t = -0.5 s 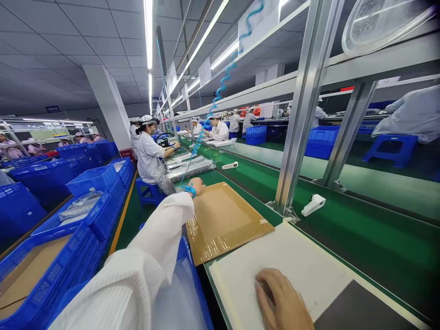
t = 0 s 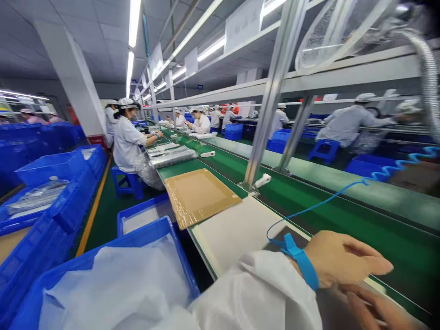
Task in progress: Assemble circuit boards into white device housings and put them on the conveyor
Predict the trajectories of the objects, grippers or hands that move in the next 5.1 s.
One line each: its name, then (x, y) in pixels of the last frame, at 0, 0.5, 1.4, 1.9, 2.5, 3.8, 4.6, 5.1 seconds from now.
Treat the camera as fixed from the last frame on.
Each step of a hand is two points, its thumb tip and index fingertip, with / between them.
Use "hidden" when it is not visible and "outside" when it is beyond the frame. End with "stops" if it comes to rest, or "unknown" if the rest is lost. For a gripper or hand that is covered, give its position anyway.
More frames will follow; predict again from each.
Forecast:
left hand: (384, 264)/(374, 253) outside outside outside outside outside outside/(433, 298) outside

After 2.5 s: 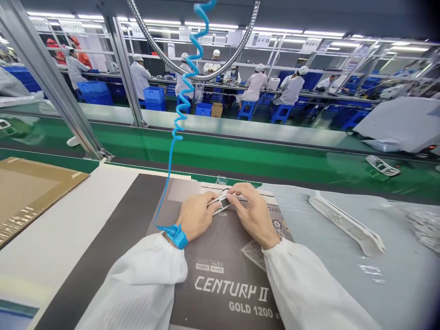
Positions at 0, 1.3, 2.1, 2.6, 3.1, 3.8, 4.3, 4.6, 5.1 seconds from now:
white thermometer housing: (220, 201) (198, 182) (194, 171) (222, 192) (241, 202) (221, 190) (172, 142) (176, 142) (176, 142)
white plastic front cover: (346, 220) (333, 210) (214, 204) (221, 201) hidden hidden hidden hidden hidden
left hand: (219, 204)/(221, 203) (208, 189)/(204, 181) (193, 175)/(195, 170) (218, 203)/(217, 192) (242, 220)/(230, 206) (221, 199)/(217, 189) (175, 148)/(171, 146) (186, 169)/(182, 163) (195, 185)/(190, 183)
right hand: (229, 194)/(227, 194) (345, 221)/(344, 228) (222, 209)/(221, 188) (229, 200)/(231, 184) (248, 179)/(238, 197) (234, 181)/(219, 184) (228, 182)/(222, 183) (231, 183)/(227, 186) (239, 185)/(237, 186)

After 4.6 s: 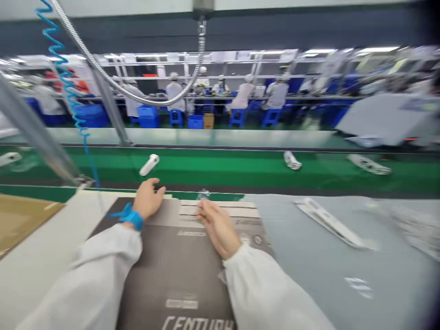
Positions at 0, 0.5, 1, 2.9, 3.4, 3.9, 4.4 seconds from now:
white plastic front cover: (335, 223) (335, 223) (323, 213) (338, 225) (338, 225) (338, 225) hidden
stack of white plastic covers: hidden hidden hidden hidden hidden outside (312, 220)
left hand: (166, 188)/(163, 182) (175, 204)/(172, 202) (173, 204)/(173, 203) unknown
right hand: (205, 201)/(204, 204) (214, 203)/(214, 203) (331, 219)/(330, 218) unknown

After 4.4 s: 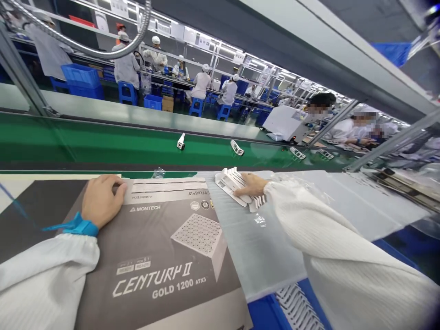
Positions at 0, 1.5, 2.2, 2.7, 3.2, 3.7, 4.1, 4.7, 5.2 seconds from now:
white thermometer housing: (181, 141) (181, 141) (106, 161) (131, 191) (115, 180) (102, 173) (100, 171) (102, 169) (123, 169)
white plastic front cover: hidden hidden hidden hidden hidden hidden (228, 188) (172, 195) (153, 213)
left hand: (125, 185)/(124, 187) (122, 183)/(126, 178) (120, 173)/(113, 158) (144, 191)/(145, 191) (129, 184)/(133, 186) (112, 175)/(116, 183) (123, 175)/(122, 180) (112, 165)/(118, 174) (131, 179)/(131, 172)
right hand: (235, 195)/(240, 180) (164, 172)/(163, 172) (139, 152)/(140, 149) (155, 186)/(158, 191) (138, 173)/(141, 179) (170, 169)/(172, 163) (230, 180)/(236, 185) (177, 189)/(180, 196) (165, 187)/(161, 184)

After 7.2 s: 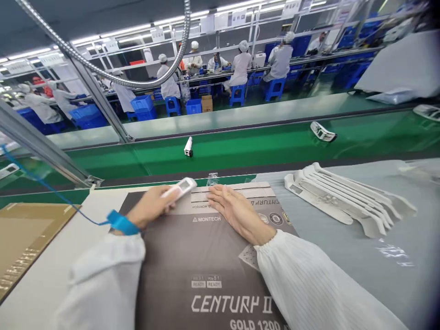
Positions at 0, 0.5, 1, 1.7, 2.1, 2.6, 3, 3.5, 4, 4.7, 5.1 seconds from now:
white thermometer housing: (179, 190) (121, 181) (48, 170) stops
white thermometer housing: (188, 146) (188, 146) (225, 159) (208, 196) (180, 183) (180, 182) (196, 179) (209, 188) (224, 195) (197, 202) (207, 200)
white plastic front cover: hidden hidden hidden hidden hidden (314, 198) (218, 199) (219, 195) hidden hidden hidden
left hand: (183, 190)/(182, 194) (168, 152)/(164, 150) (208, 173)/(206, 163) (210, 202)/(216, 195) (188, 185)/(192, 189) (192, 182)/(196, 187) (200, 186)/(204, 180) (209, 196)/(211, 188) (229, 206)/(224, 192) (224, 200)/(217, 185) (208, 192)/(207, 194)
right hand: (223, 184)/(217, 187) (219, 185)/(213, 192) (233, 175)/(218, 184) (226, 191)/(226, 196) (225, 173)/(228, 176) (294, 179)/(289, 181) (229, 179)/(230, 182) (224, 187)/(219, 183) (248, 169)/(226, 183) (219, 183)/(210, 192) (230, 177)/(214, 185)

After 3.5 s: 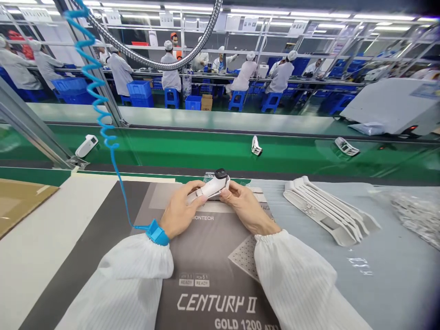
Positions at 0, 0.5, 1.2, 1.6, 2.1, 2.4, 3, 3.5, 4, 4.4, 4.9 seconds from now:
white thermometer housing: (211, 187) (225, 196) (200, 199) (208, 199) (202, 206) (201, 209) (159, 147) (140, 149) stops
white thermometer housing: (256, 146) (256, 146) (256, 146) (256, 146) (256, 146) (256, 146) (256, 146) (225, 134) (223, 205) (199, 188) (199, 194)
left hand: (205, 195)/(207, 187) (223, 207)/(218, 192) (220, 200)/(214, 184) (204, 190)/(201, 192) (199, 186)/(201, 214) (207, 186)/(208, 212) (162, 152)/(158, 149) (209, 153)/(204, 149) (208, 182)/(202, 176) (204, 200)/(209, 189) (203, 200)/(209, 194)
right hand: (221, 188)/(215, 182) (246, 173)/(223, 183) (216, 183)/(207, 190) (228, 178)/(211, 184) (228, 178)/(212, 183) (213, 194)/(210, 187) (207, 191)/(210, 183) (212, 186)/(211, 184) (214, 186)/(213, 181) (219, 187)/(217, 183) (216, 188)/(214, 190)

